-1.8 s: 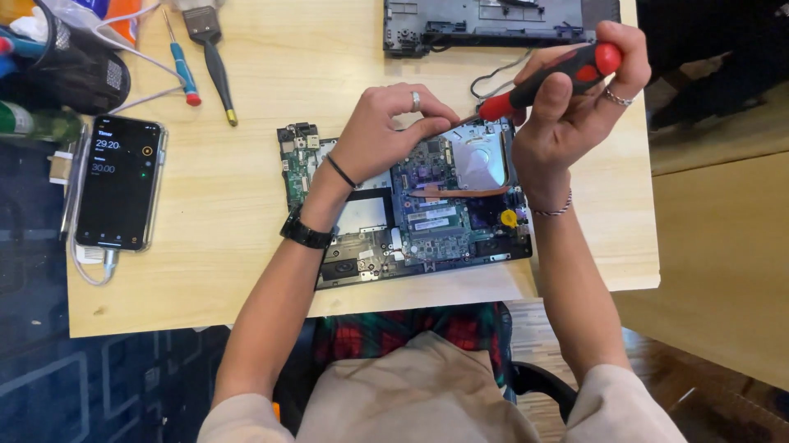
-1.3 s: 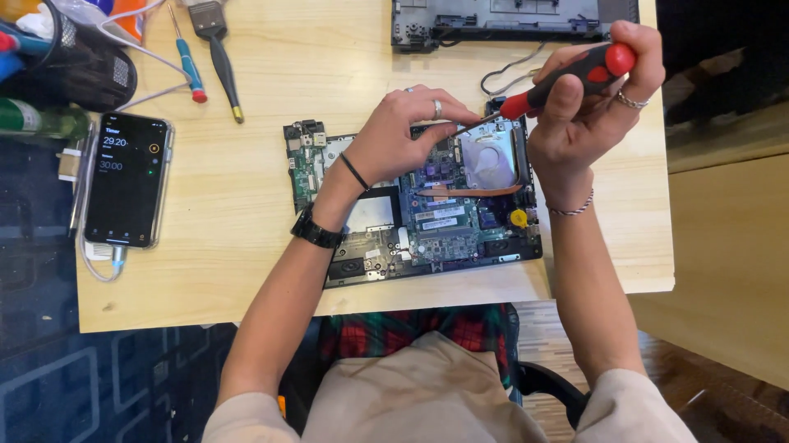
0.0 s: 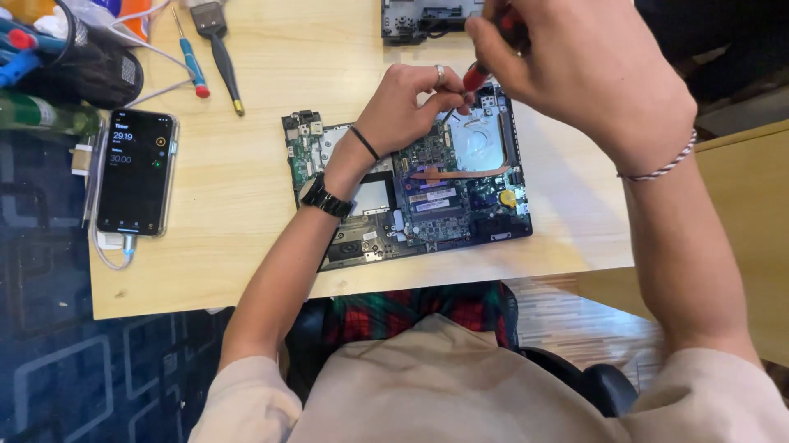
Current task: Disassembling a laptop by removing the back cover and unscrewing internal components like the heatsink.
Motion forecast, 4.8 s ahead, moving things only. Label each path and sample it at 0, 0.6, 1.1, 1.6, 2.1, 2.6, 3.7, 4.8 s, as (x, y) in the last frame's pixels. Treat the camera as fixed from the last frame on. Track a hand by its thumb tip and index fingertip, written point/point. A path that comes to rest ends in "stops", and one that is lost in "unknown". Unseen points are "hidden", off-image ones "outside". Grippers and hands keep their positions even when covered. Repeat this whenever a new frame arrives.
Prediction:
red and black screwdriver: (485, 64) (467, 75) (464, 75) (467, 79) (468, 69) (465, 73) (423, 62) (480, 50)
left hand: (467, 96)/(468, 107) (468, 104)/(468, 90) (472, 110)/(466, 100) (475, 113)/(450, 107) (476, 122)/(462, 87) (463, 104)/(469, 99) (469, 111)/(466, 93) (461, 109)/(473, 102)
right hand: (481, 24)/(506, 30) (470, 69)/(459, 45) (477, 79)/(441, 53) (502, 100)/(455, 43) (442, 92)/(443, 39) (449, 72)/(446, 32) (467, 57)/(470, 43) (470, 54)/outside

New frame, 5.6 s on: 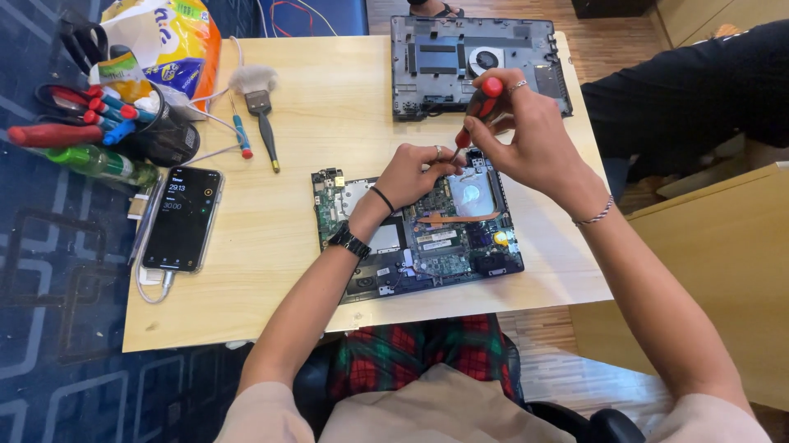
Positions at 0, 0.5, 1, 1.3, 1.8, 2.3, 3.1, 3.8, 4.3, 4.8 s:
red and black screwdriver: (471, 123) (449, 125) (473, 141) (489, 130) (510, 127) (483, 120) (455, 110) (451, 121) (442, 129) (400, 126)
left hand: (454, 167)/(464, 165) (463, 182)/(439, 172) (442, 176)/(447, 179) (444, 165)/(445, 166) (448, 165)/(460, 155) (425, 158)/(432, 149) (398, 173)/(409, 166) (404, 178)/(408, 174) stops
right hand: (468, 123)/(478, 88) (437, 143)/(445, 93) (464, 132)/(477, 119) (485, 112)/(502, 101) (514, 109)/(540, 98) (491, 92)/(527, 67) (480, 73)/(487, 56) (470, 90)/(479, 71) (454, 103)/(467, 84) (382, 124)/(399, 105)

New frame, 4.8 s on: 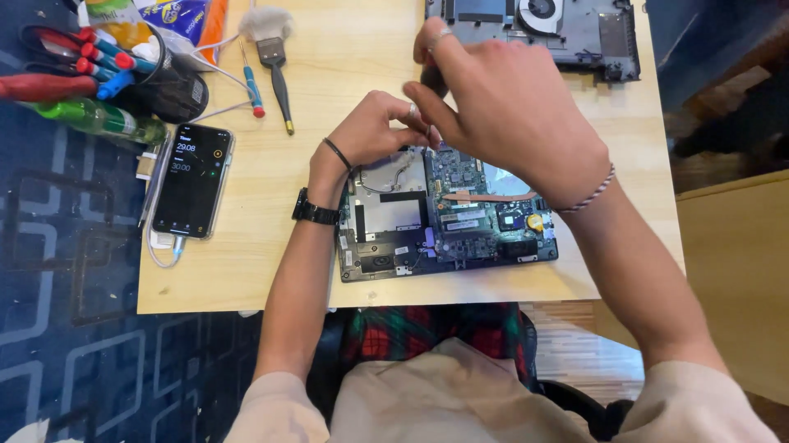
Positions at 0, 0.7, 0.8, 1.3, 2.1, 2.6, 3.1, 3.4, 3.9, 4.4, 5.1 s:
red and black screwdriver: (433, 89) (436, 114) (436, 114) (457, 118) (440, 93) (442, 101) (463, 81) (501, 65) (518, 82) (552, 122) (689, 321)
left hand: (434, 144)/(436, 145) (436, 147)/(440, 123) (439, 148)/(431, 135) (447, 142)/(441, 135) (437, 136)/(448, 127) (442, 137)/(439, 131) (426, 135)/(432, 113) (412, 124)/(415, 123) (421, 143)/(429, 140) (439, 152)/(447, 145) (494, 194)/(488, 191)
right hand: (411, 85)/(434, 62) (416, 93)/(458, 84) (416, 82)/(447, 80) (436, 98)/(441, 50) (417, 95)/(425, 65) (417, 85)/(423, 65) (451, 26)/(462, 30) outside (570, 38)/(586, 63) (599, 108)/(595, 101) (751, 348)/(726, 327)

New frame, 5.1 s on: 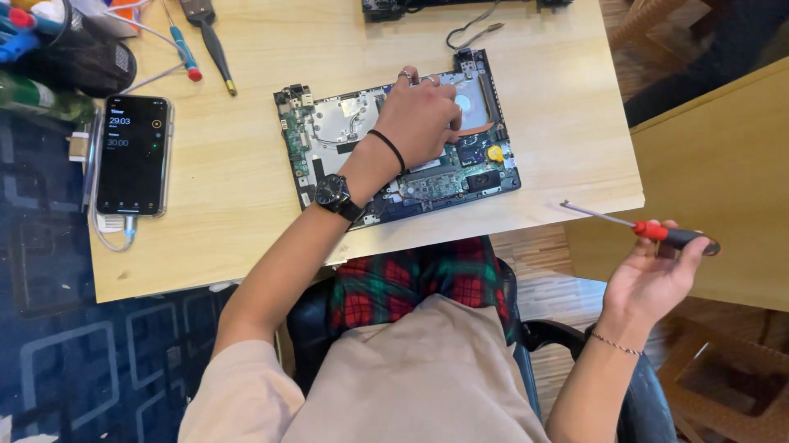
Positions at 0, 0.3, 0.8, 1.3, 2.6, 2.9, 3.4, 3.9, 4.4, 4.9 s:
red and black screwdriver: (651, 230) (645, 238) (652, 242) (620, 206) (583, 201) (564, 202) (563, 205) (553, 203) (557, 202) (567, 190)
copper heatsink pipe: (466, 132) (470, 126) (409, 64) (312, 68) (306, 58) stops
left hand: (455, 136)/(448, 134) (455, 126)/(449, 131) (391, 73)/(389, 74) (292, 72)/(291, 78) (412, 197)/(399, 206) (405, 204)/(400, 216) (399, 199)/(392, 211) (384, 200)/(393, 208) (388, 202)/(392, 205) (385, 207)/(395, 207)
right hand: (706, 242)/(684, 230) (696, 249)/(674, 238) (704, 255)/(684, 243) (678, 211)/(673, 197) (644, 201)/(669, 188) (625, 202)/(641, 189) (624, 203)/(641, 190) (613, 201)/(626, 188) (619, 200)/(632, 188) (621, 184)/(605, 179)

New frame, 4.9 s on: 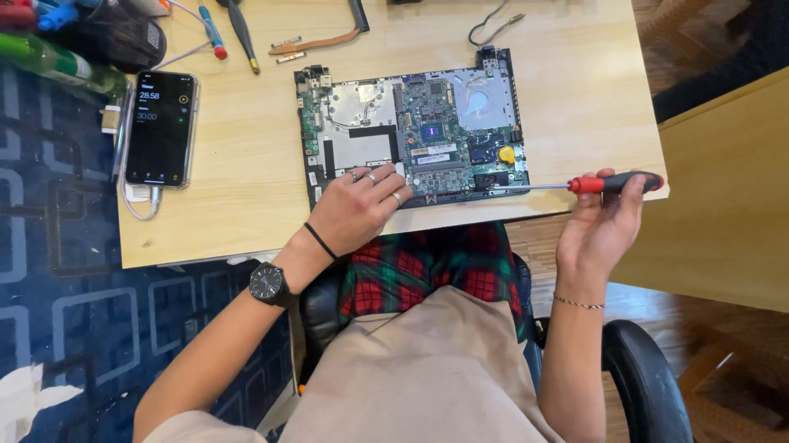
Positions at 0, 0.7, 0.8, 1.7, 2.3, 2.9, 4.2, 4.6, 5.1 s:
red and black screwdriver: (584, 185) (567, 177) (563, 176) (499, 147) (494, 146) (488, 146) (410, 145) (418, 142) (423, 146)
left hand: (397, 192)/(406, 193) (408, 209)/(408, 198) (407, 208)/(407, 198) (402, 207)/(402, 198) (400, 207)/(398, 199) (399, 206)/(398, 202) (408, 167)/(413, 143) (409, 164)/(417, 144) (417, 168)/(423, 147)
right hand: (641, 180)/(625, 175) (623, 174)/(611, 162) (623, 173)/(613, 159) (534, 135)/(556, 109) (525, 131)/(546, 109) (517, 131)/(539, 109) (392, 153)/(417, 113) (408, 145)/(420, 111) (411, 147)/(430, 120)

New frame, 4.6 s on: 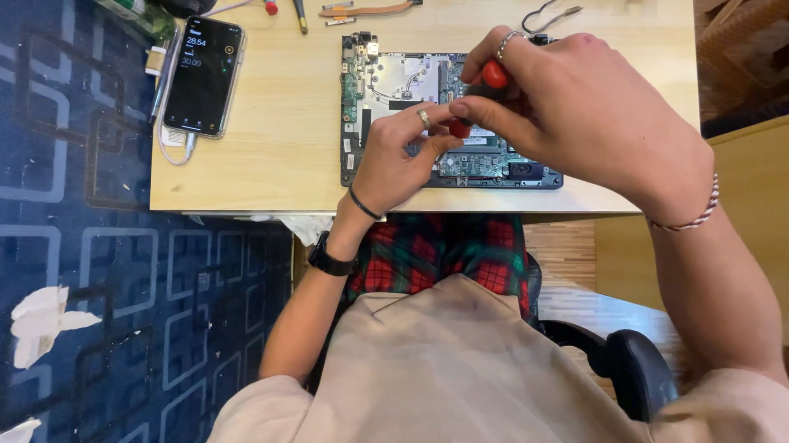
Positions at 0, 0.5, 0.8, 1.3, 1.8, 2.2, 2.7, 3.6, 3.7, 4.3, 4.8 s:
red and black screwdriver: (473, 106) (478, 111) (480, 112) (489, 116) (457, 131) (465, 135) (476, 126) (487, 126) (488, 126) (490, 119) (486, 120)
left hand: (454, 134)/(467, 113) (462, 138)/(473, 117) (468, 142)/(472, 120) (466, 149)/(481, 128) (448, 151)/(437, 154) (460, 152)/(473, 154) (467, 157)/(467, 146) (464, 152)/(470, 151) (472, 157)/(457, 150) (470, 157)/(470, 152) (468, 156)/(467, 154)
right hand: (464, 106)/(481, 75) (468, 109)/(489, 85) (473, 109)/(486, 88) (496, 124)/(495, 106) (447, 137)/(465, 123) (460, 127)/(469, 133) (452, 139)/(459, 117) (458, 134)/(459, 97) (457, 134)/(458, 99) (456, 114)/(466, 79) (451, 119)/(464, 87)

